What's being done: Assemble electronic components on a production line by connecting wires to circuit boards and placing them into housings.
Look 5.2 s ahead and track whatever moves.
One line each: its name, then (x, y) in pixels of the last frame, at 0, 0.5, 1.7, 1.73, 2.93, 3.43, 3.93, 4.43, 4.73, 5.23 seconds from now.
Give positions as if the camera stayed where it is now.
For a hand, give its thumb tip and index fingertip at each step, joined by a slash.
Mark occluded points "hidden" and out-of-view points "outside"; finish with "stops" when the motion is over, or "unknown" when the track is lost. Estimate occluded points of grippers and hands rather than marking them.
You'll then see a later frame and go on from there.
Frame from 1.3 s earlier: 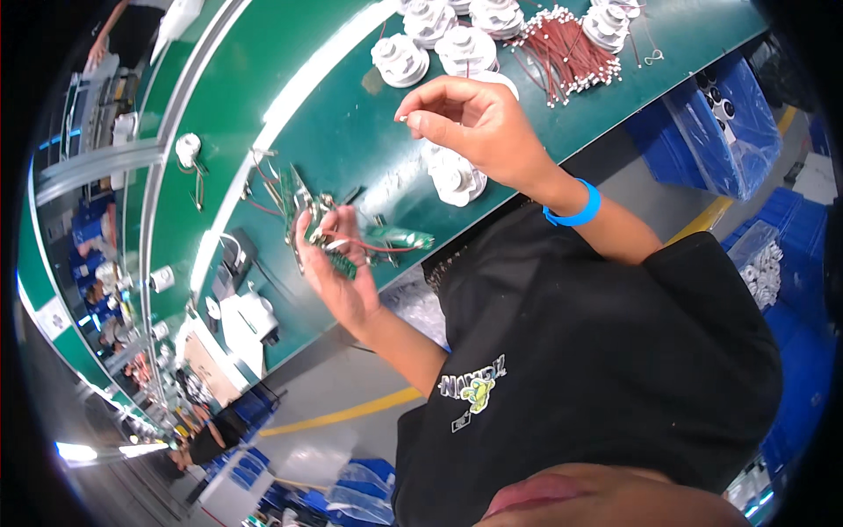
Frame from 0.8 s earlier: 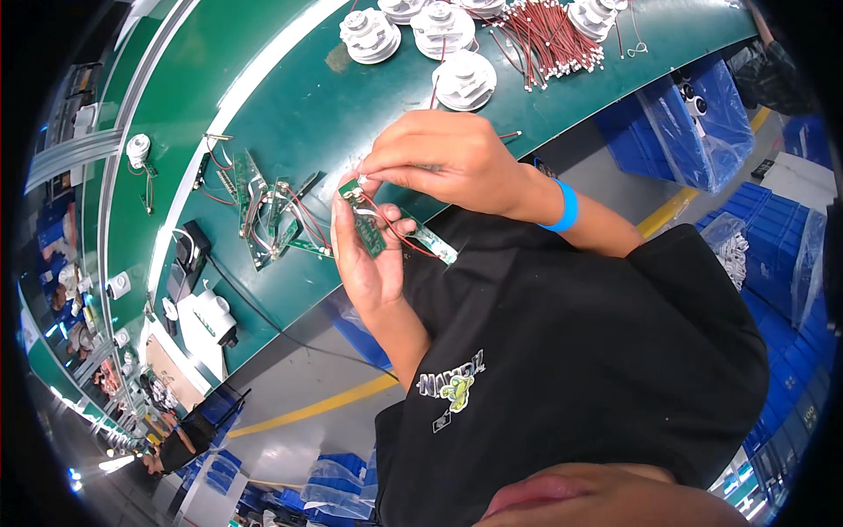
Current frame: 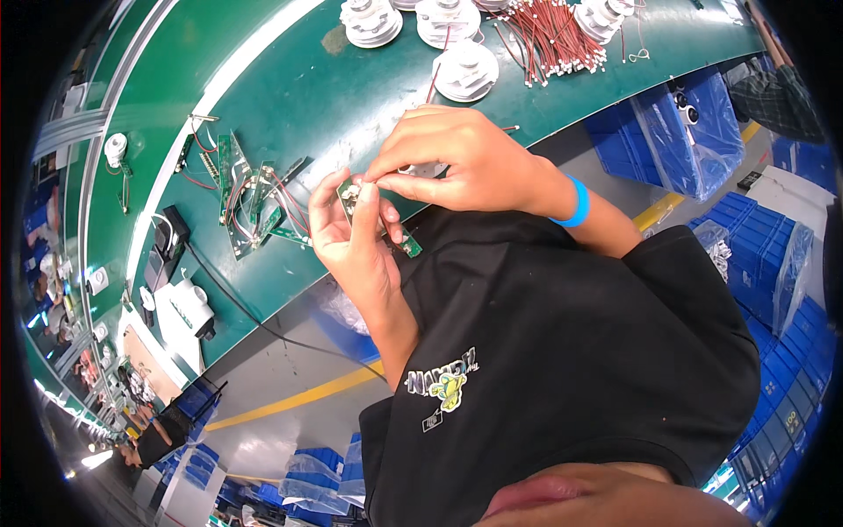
green circuit board assembly with wires: (371, 215) (393, 217) (400, 217) (401, 217) (399, 212) (403, 209) (408, 206) (408, 212) (421, 218) (406, 212)
left hand: (367, 186)/(341, 170) (341, 190)/(363, 157) (357, 208)/(373, 165) (359, 209)/(375, 165) (354, 185)/(353, 147) (367, 189)/(352, 150) (373, 184)/(358, 146) (380, 186)/(352, 151) (383, 184)/(366, 152) (374, 181)/(360, 146)
right hand: (393, 188)/(385, 173) (394, 181)/(393, 170) (399, 188)/(400, 178) (399, 189)/(399, 179) (475, 127)/(453, 127) (420, 178)/(414, 169) (423, 181)/(420, 174) (422, 185)/(422, 175) (427, 181)/(432, 172) (416, 185)/(413, 174)

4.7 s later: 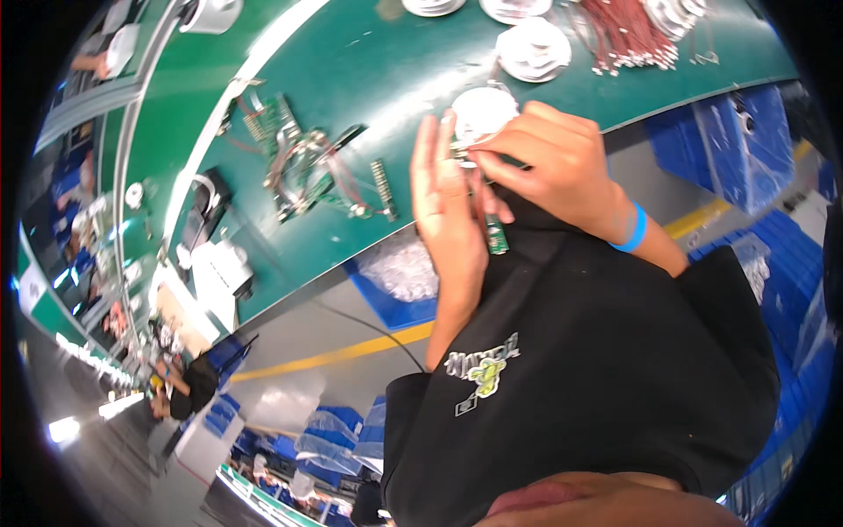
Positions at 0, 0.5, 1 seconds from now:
green circuit board assembly with wires: (479, 195) (464, 187) hidden
white round plastic housing: (483, 116) (483, 116) (461, 144)
left hand: (444, 159)/(425, 124) (435, 156)/(419, 118) (483, 171)/(414, 95)
right hand: (488, 159)/(494, 150) (476, 162)/(474, 150) (548, 107)/(487, 110)

